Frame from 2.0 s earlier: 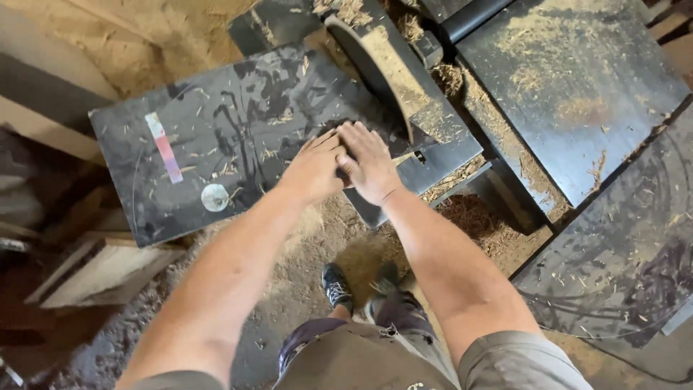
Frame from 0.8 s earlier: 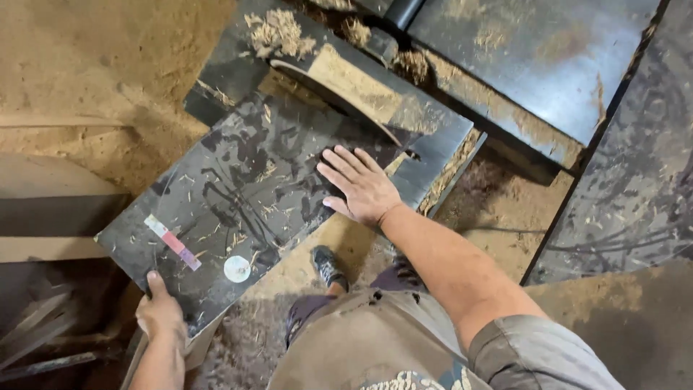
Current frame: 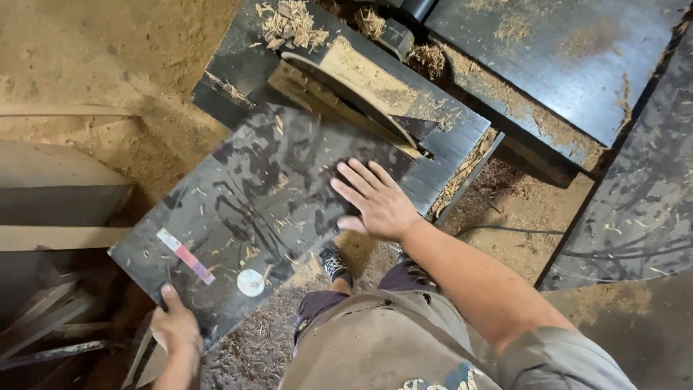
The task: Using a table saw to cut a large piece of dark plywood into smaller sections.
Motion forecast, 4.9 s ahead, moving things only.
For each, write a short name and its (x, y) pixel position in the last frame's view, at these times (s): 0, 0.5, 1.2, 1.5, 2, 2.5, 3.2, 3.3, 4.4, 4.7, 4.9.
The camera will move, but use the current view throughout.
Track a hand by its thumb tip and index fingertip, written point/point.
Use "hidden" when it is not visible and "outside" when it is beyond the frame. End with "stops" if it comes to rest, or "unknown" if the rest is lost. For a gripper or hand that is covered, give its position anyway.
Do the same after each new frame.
large dark plywood panel with stickers: (256, 211) (271, 209) (286, 198) (286, 195) (284, 188) (279, 184) (275, 185) stops
left hand: (164, 285)/(177, 310) (157, 289)/(166, 314) (177, 270)/(162, 301) (175, 269)/(165, 297) (171, 263)/(171, 286) (168, 255)/(158, 283) (163, 261)/(159, 284) (164, 261)/(163, 282) (163, 263)/(156, 292) stops
right hand: (339, 221)/(333, 178) (356, 239)/(345, 191) (363, 224)/(355, 179) (362, 219)/(355, 174) (360, 212)/(350, 168) (353, 208)/(344, 164) stops

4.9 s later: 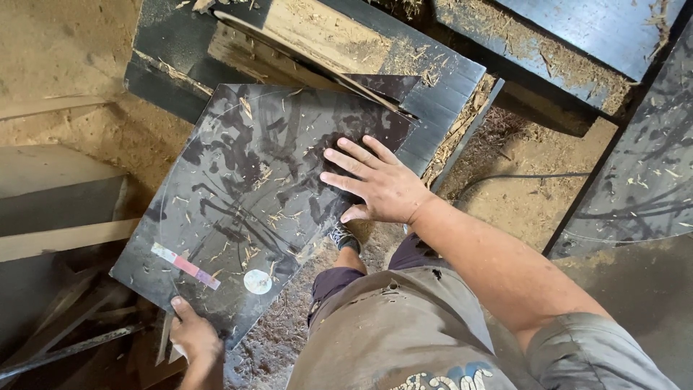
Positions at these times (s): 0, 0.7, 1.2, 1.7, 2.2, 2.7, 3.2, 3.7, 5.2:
left hand: (171, 300)/(178, 319) (170, 302)/(175, 322) (172, 299)/(173, 322) (174, 298)/(181, 316) (176, 297)/(187, 312) (176, 298)/(190, 311) (176, 297)/(198, 311) (176, 297)/(184, 318) (175, 300)/(178, 320)

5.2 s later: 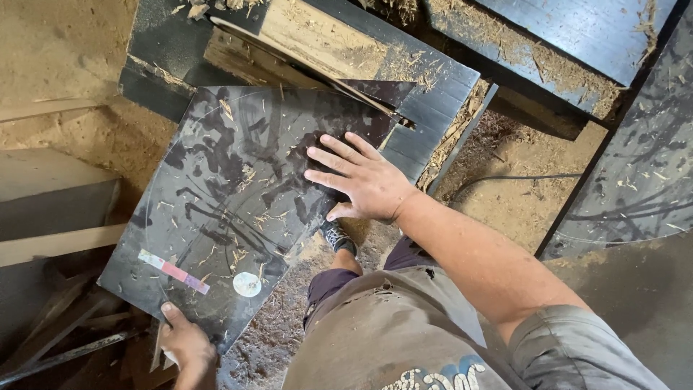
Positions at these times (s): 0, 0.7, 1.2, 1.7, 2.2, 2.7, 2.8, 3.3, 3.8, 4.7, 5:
small triangular plywood offcut: (386, 92) (386, 92) (386, 92) (386, 92) (386, 92) (386, 92) (386, 92) (386, 92) (383, 97) (367, 81) (366, 70)
left hand: (158, 307)/(162, 326) (160, 307)/(162, 326) (160, 307)/(166, 326) (159, 308)/(166, 328) (158, 308)/(164, 332) (156, 311)/(165, 330) (155, 311)/(165, 331) (153, 313)/(155, 338) (150, 318)/(155, 340) (152, 313)/(173, 330) (151, 312)/(171, 329)
right hand: (331, 219)/(305, 173) (331, 219)/(304, 173) (331, 219)/(304, 173) (330, 219)/(304, 172) (329, 219)/(304, 174) (325, 224)/(300, 177) (325, 226)/(301, 178) (421, 191)/(422, 212) (406, 100)/(402, 79) (389, 83)/(390, 65) (398, 32)/(400, 20)

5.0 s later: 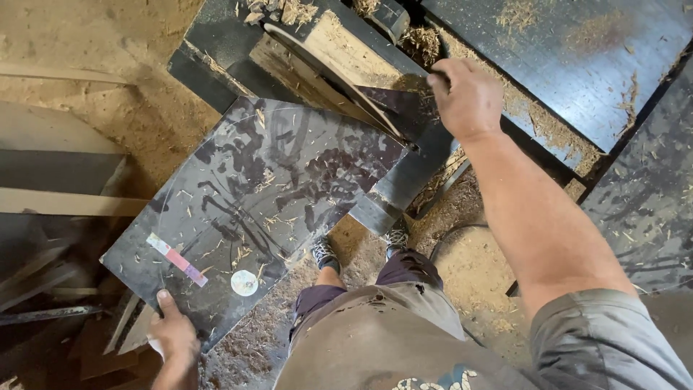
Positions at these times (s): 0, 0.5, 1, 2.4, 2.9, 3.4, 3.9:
large dark plywood panel with stickers: (253, 206) (256, 206) (253, 205) (226, 222) (224, 219) (215, 222) (212, 221)
small triangular plywood offcut: (396, 104) (391, 103) (428, 106) (382, 178) (373, 184) (374, 179) (368, 176)
left hand: (159, 292)/(172, 312) (161, 290)/(175, 313) (160, 292)/(165, 317) (146, 300)/(160, 319) (151, 296)/(162, 321) (145, 297)/(151, 319) (147, 298)/(155, 325)
right hand: (430, 79)/(431, 69) (397, 111)/(396, 85) (431, 139)/(441, 98) (350, 199)/(374, 196) (335, 211)/(357, 203) (338, 194)/(356, 196) (331, 192)/(341, 195)

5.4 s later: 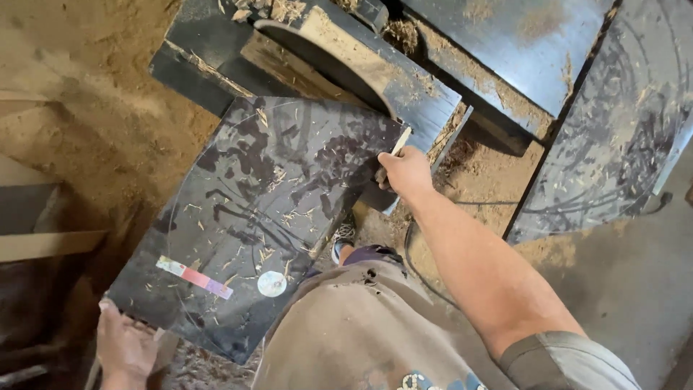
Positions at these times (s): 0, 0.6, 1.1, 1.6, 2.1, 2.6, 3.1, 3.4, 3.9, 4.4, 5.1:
large dark plywood panel with stickers: (263, 216) (266, 207) (263, 208) (264, 205) (266, 204) (263, 206) (265, 205) (266, 203) (267, 201) (264, 201) (261, 200)
small triangular plywood offcut: (400, 143) (402, 140) (401, 135) (402, 133) (404, 132) (400, 128) stops
left hand: (106, 307)/(126, 302) (123, 264)/(126, 266) (124, 262)/(133, 270) (132, 253)/(135, 266) (142, 247)/(139, 269) (142, 251)/(124, 285) (142, 250)/(125, 281) (143, 250)/(133, 277) (145, 247)/(132, 278) (140, 246)/(129, 276) (137, 243)/(118, 275)
right hand: (387, 159)/(395, 159) (388, 152)/(395, 163) (387, 144)/(394, 160) (387, 150)/(389, 157) (388, 144)/(396, 158) (381, 139)/(392, 153) stops

